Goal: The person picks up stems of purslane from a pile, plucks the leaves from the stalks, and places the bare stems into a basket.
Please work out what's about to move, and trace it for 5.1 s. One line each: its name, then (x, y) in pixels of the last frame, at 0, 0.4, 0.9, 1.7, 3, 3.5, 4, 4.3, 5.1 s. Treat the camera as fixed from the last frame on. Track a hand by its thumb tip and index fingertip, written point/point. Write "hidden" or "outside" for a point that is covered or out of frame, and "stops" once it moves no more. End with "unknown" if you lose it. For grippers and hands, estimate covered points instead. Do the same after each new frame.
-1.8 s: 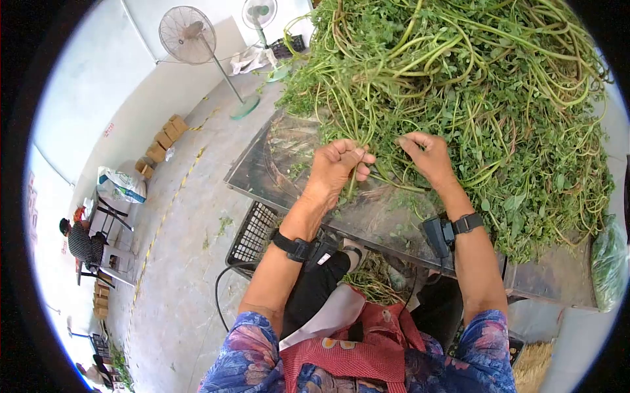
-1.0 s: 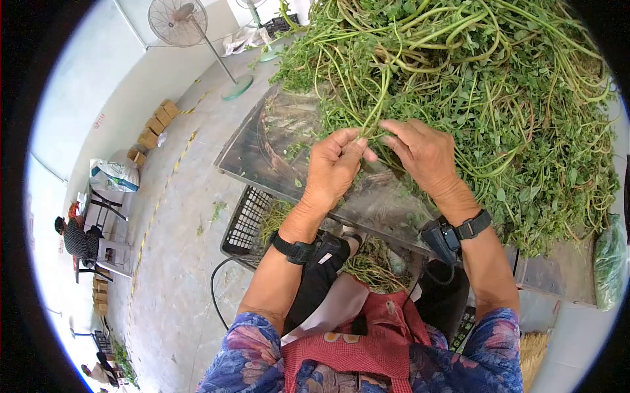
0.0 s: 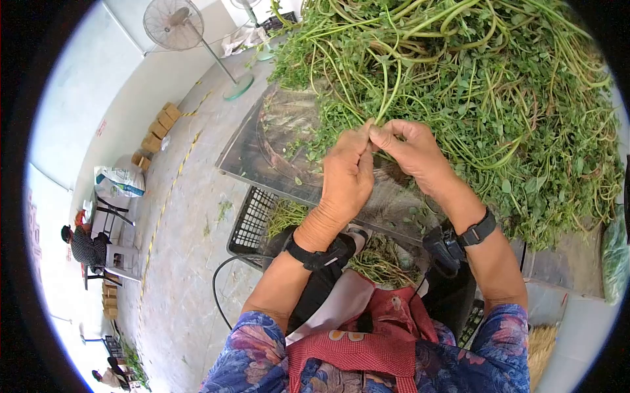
branched purslane stem: (374, 122) (357, 136) (363, 213) (393, 183) (388, 158) (385, 158) (384, 156) (394, 158) (372, 148)
left hand: (368, 145)/(373, 121) (354, 147)/(363, 134) (357, 225)/(367, 206) (392, 173)/(397, 169) (380, 146)/(387, 150) (374, 144)/(378, 152) (377, 144)/(386, 154) (390, 159)/(390, 167) (371, 145)/(381, 152)
right hand: (374, 130)/(374, 145) (422, 107)/(416, 117) (413, 129)/(401, 137) (401, 144)/(399, 140) (417, 152)/(406, 156) (465, 115)/(457, 119) (407, 147)/(398, 134) (408, 156)/(406, 146) (404, 163)/(396, 158)

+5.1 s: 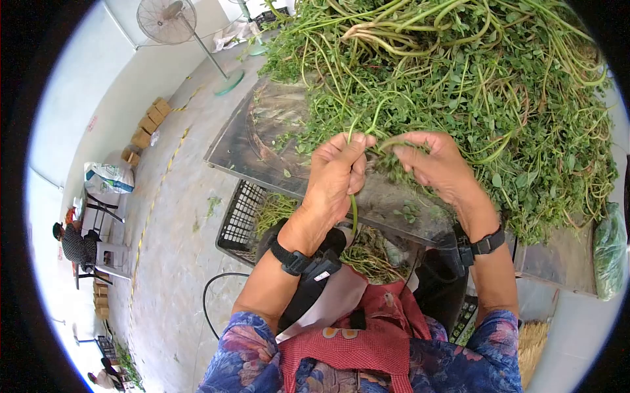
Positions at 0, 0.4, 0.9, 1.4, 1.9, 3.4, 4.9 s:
branched purslane stem: (362, 140) (378, 145) (359, 147) (362, 150) (352, 143) (336, 128) (329, 117)
handful of short purslane pieces: hidden hidden hidden hidden hidden (425, 131) (419, 163)
left hand: (361, 136)/(372, 144) (377, 146)/(387, 155) (363, 147)/(371, 158) (370, 149)/(376, 161) (355, 139)/(364, 151) (343, 120)/(358, 141) (341, 117)/(352, 119)
right hand: (394, 155)/(386, 150) (397, 140)/(392, 140) (431, 119)/(422, 115) (424, 126)/(424, 121) (402, 145)/(393, 141) (403, 130)/(408, 126) (399, 143)/(393, 126)

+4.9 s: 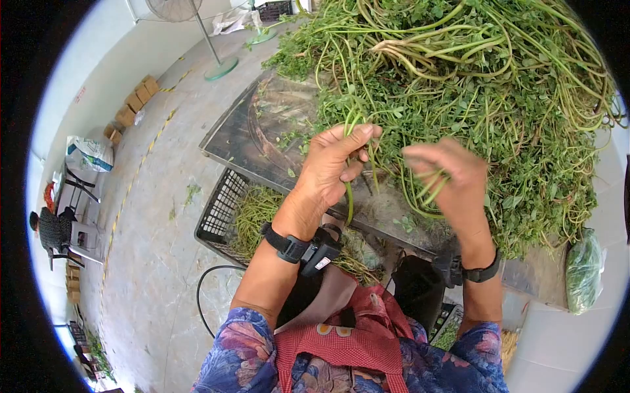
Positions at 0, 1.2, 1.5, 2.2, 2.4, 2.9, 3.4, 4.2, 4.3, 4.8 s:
branched purslane stem: (352, 126) (373, 147) (381, 153) (388, 160) (387, 161) (391, 163) (386, 160) (398, 172) (402, 167) (392, 171)
handful of short purslane pieces: (434, 183) (427, 185) (409, 196) (467, 171) (455, 175) (436, 187) (485, 180) (446, 194) (455, 185) (450, 206)
left hand: (366, 128)/(374, 131) (384, 146)/(389, 154) (390, 155)/(391, 164) (399, 165)/(402, 170) (400, 167)/(403, 171) (402, 171)/(399, 171) (401, 167)/(402, 178) (414, 180)/(415, 191) (418, 179)/(420, 192) (406, 175)/(410, 193)
right hand: (418, 162)/(416, 146) (396, 171)/(399, 157) (403, 184)/(400, 168) (448, 161)/(441, 152) (428, 167)/(419, 165) (414, 174)/(414, 172) (456, 163)/(456, 148) (436, 179)/(437, 168) (441, 173)/(442, 162) (441, 182)/(433, 180)

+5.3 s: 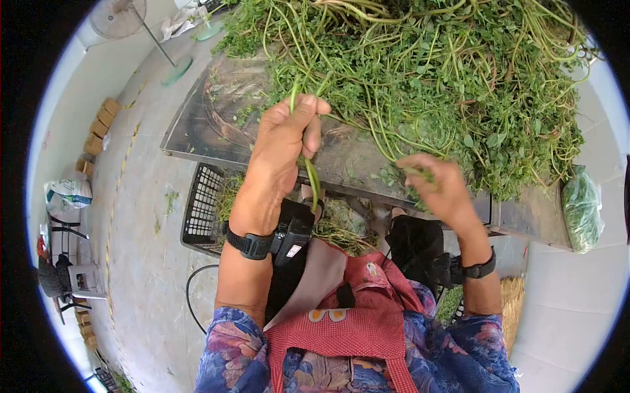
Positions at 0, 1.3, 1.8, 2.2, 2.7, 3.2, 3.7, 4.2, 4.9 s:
branched purslane stem: (297, 110) (357, 127) (358, 126) (337, 116) (356, 122) (359, 125) (321, 110) (325, 110) (338, 122)
handful of short purslane pieces: (421, 181) (449, 166) (413, 166) (485, 135) (423, 131) (424, 129) (417, 155) (391, 159) (521, 273)
left hand: (313, 98)/(327, 112) (371, 111)/(388, 133) (378, 116)/(390, 129) (365, 108)/(378, 117) (381, 126)/(387, 137) (386, 127)/(388, 137) (342, 103)/(353, 109) (341, 103)/(353, 110) (361, 114)/(372, 121)
right hand: (411, 175)/(407, 171) (421, 157)/(423, 151) (411, 152)/(407, 137) (450, 125)/(448, 115) (403, 113)/(402, 114) (400, 116)/(396, 113) (396, 146)/(391, 141) (385, 152)/(387, 141) (525, 266)/(520, 269)

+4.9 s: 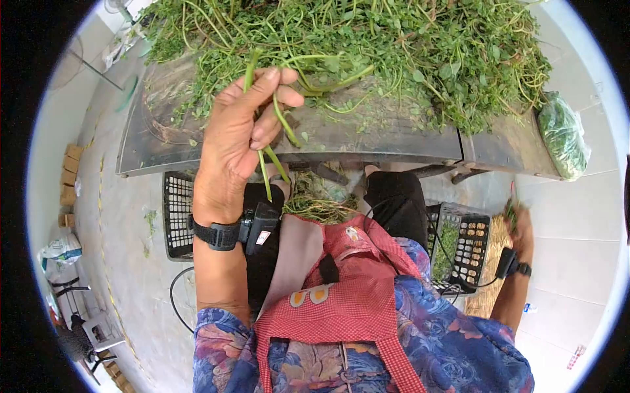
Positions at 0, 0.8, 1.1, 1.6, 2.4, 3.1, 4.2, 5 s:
branched purslane stem: (252, 88) (270, 84) (280, 78) (286, 73) (222, 92) (234, 87) (281, 95) (276, 97)
thin purslane sprig: (346, 108) (346, 108) (346, 108) (346, 108) (346, 108) (331, 91) (323, 91) (325, 76)
left hand: (273, 72)/(290, 76) (291, 76)/(306, 82) (297, 73)/(313, 84) (305, 67)/(326, 83) (233, 68)/(253, 75) (245, 67)/(273, 82) (313, 97)/(317, 100) (309, 94)/(314, 99)
right hand: (515, 200)/(509, 204) (369, 57)/(359, 50) (335, 66)/(333, 60) (389, 4)/(374, 8) (343, 109)/(344, 102) (369, 63)/(357, 68) (339, 66)/(337, 60) (403, 38)/(373, 48)

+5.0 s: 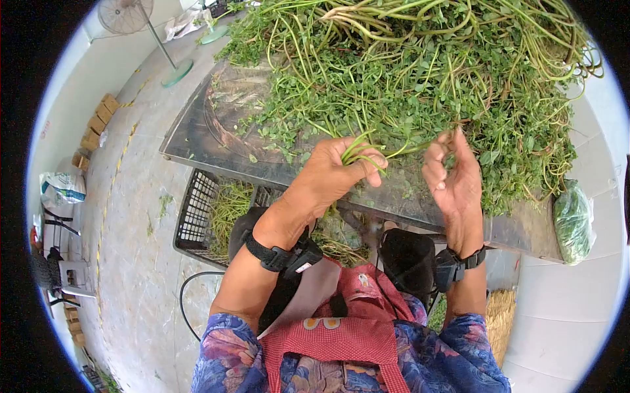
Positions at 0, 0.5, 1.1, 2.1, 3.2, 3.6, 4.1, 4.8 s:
branched purslane stem: (354, 152) (373, 170) (377, 178) (277, 144) (257, 142) (307, 139) (299, 134) (289, 137)
curved leafy purslane stem: (379, 152) (379, 152) (379, 152) (379, 152) (370, 138) (346, 141) (344, 101) (338, 94)
left hand: (384, 160)/(384, 164) (389, 180)/(391, 173) (382, 186)/(387, 189) (284, 102)/(286, 121) (249, 105)/(260, 123) (325, 114)/(343, 129) (328, 121)/(339, 119) (306, 115)/(334, 115)
right hand: (465, 129)/(438, 132) (409, 145)/(401, 144) (409, 183)/(409, 180) (395, 160)/(402, 152) (402, 144)/(407, 137) (373, 159)/(376, 147) (412, 108)/(402, 112) (369, 149)/(364, 134)

